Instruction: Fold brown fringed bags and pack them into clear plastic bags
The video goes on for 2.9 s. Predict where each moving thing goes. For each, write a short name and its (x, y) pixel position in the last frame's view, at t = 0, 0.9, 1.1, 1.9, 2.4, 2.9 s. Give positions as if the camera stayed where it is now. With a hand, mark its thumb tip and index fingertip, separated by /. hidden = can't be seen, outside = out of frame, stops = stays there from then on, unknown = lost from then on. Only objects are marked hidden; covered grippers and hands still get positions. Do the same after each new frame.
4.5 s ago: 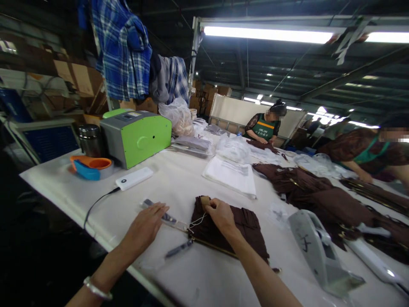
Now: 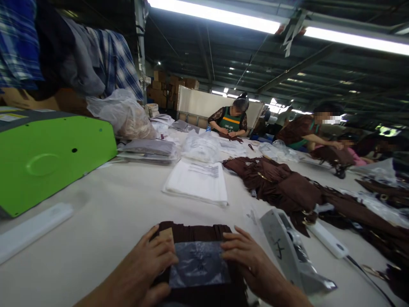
brown fringed bag with tag: (195, 260) hidden hidden hidden (211, 227) (211, 227)
left hand: (169, 275)/(177, 262) (188, 189)/(193, 187) (196, 189)/(201, 186) (199, 182)/(201, 185) (204, 185)/(206, 182) (164, 183)/(166, 183)
right hand: (233, 256)/(220, 256) (208, 195)/(205, 194) (206, 193)/(206, 189) (206, 190)/(207, 188) (212, 185)/(210, 186) (228, 201)/(230, 201)

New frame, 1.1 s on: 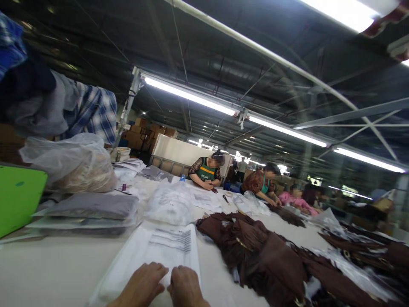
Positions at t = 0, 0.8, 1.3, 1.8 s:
large clear plastic bag with printed text: (160, 258) (159, 260) (157, 258) (158, 273)
left hand: (156, 286)/(165, 277) (164, 270)/(165, 276) (170, 275)/(174, 269) (99, 286)/(104, 285)
right hand: (173, 291)/(172, 281) (172, 287)/(174, 281) (182, 273)/(180, 274) (206, 306)/(209, 305)

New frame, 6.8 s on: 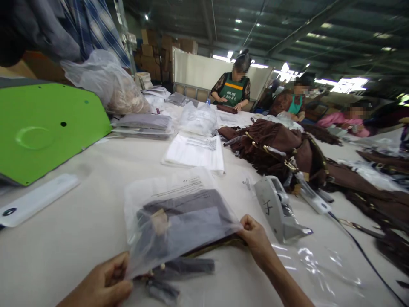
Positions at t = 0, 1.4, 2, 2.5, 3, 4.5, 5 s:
brown fringed bag with tag: (187, 223) (186, 232) (182, 227) (182, 227) (180, 215) hidden (181, 195)
large clear plastic bag with printed text: (179, 220) (183, 217) (181, 215) (189, 224) (184, 227) (181, 219) hidden
left hand: (134, 281)/(130, 278) (224, 244)/(224, 250) (223, 236)/(225, 239) (225, 269)/(229, 266) (131, 262)/(145, 248) (121, 245)/(127, 228) unknown
right hand: (234, 226)/(243, 230) (243, 246)/(248, 254) (240, 255)/(245, 263) (233, 275)/(241, 286) (151, 262)/(146, 254) unknown

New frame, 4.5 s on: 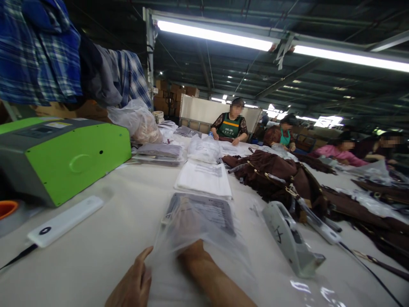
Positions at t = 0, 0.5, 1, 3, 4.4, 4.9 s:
brown fringed bag with tag: hidden (197, 219) (195, 232) (195, 228) (189, 229) (182, 225)
large clear plastic bag with printed text: (199, 243) hidden hidden (207, 281) (185, 295) (181, 265)

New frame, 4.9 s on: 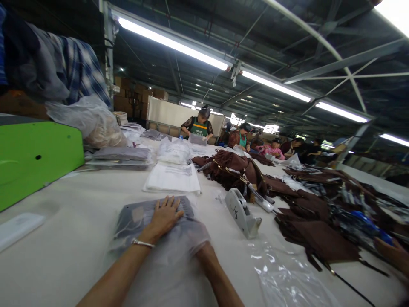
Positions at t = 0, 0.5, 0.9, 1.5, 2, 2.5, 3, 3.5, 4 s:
large clear plastic bag with printed text: (153, 246) (157, 248) (164, 258) (164, 258) (162, 250) (158, 230) (158, 221) (162, 222) (159, 229)
left hand: (181, 210)/(182, 200) (190, 230)/(193, 216) (202, 276)/(206, 245) (113, 306)/(125, 271) outside (94, 299)/(104, 292) (98, 246)/(99, 258) (109, 243)/(101, 241) (164, 260)/(170, 235)

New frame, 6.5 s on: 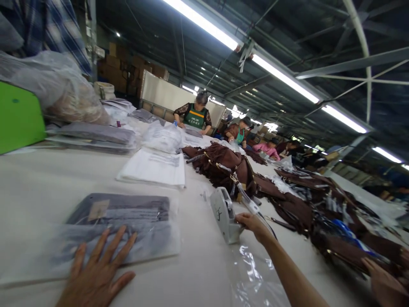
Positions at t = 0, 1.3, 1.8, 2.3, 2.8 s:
brown fringed bag with tag: (118, 222) (118, 222) (121, 234) (128, 232) (128, 221)
large clear plastic bag with printed text: (112, 234) (112, 234) (118, 241) (127, 240) (125, 231)
left hand: (125, 266)/(134, 240) (130, 282)/(134, 239) (130, 266)/(132, 239) (135, 280)/(135, 238) (131, 281)/(135, 237)

